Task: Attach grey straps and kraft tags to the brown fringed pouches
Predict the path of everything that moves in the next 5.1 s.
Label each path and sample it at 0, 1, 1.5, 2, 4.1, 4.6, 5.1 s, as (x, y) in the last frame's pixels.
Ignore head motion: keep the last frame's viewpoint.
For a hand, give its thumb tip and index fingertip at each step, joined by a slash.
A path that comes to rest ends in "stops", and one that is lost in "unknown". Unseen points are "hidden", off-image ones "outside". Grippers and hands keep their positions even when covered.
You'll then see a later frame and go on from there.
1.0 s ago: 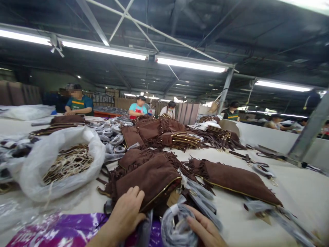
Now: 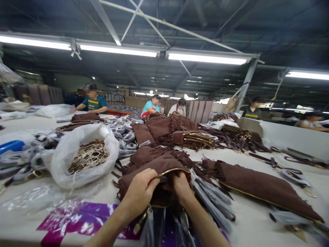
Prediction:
brown fringed pouch: (153, 175) (148, 178) (145, 179) (167, 160) hidden hidden (250, 178)

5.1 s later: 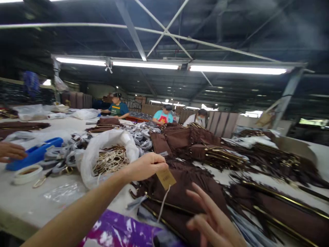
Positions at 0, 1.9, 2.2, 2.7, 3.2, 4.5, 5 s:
kraft tag with string: (166, 178) hidden hidden outside outside hidden hidden
brown fringed pouch: (180, 194) (189, 192) (181, 189) (182, 190) (184, 199) (179, 215) (181, 214)
left hand: (167, 166)/(158, 172) outside (223, 218)/(233, 216) (223, 225)/(232, 230) outside outside outside

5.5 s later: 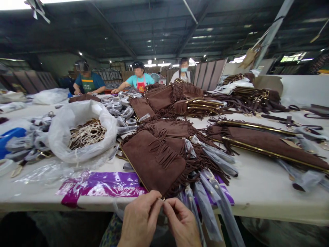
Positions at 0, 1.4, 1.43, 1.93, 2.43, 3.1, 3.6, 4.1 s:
kraft tag with string: hidden (167, 211) (168, 211) (171, 215) (164, 186) hidden hidden hidden
brown fringed pouch: (154, 161) (151, 158) (151, 158) (152, 159) (151, 156) (151, 163) (141, 159) (130, 153)
left hand: (158, 200)/(161, 206) (161, 196)/(168, 201) (161, 196)/(168, 201) (157, 189)/(156, 193) (147, 191)/(147, 193) unknown
right hand: (163, 201)/(160, 210) (167, 190)/(164, 189) (167, 190)/(164, 189) (168, 189)/(166, 195) (170, 185)/(171, 187) (169, 198)/(162, 192) unknown

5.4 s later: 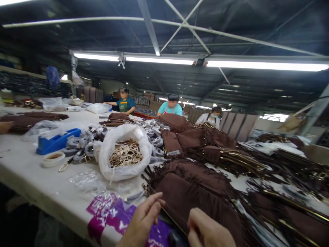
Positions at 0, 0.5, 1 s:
brown fringed pouch: (193, 200) (209, 221) (212, 218)
left hand: (158, 201)/(161, 199) outside (184, 195)/(182, 199)
right hand: (193, 215)/(191, 222) outside unknown

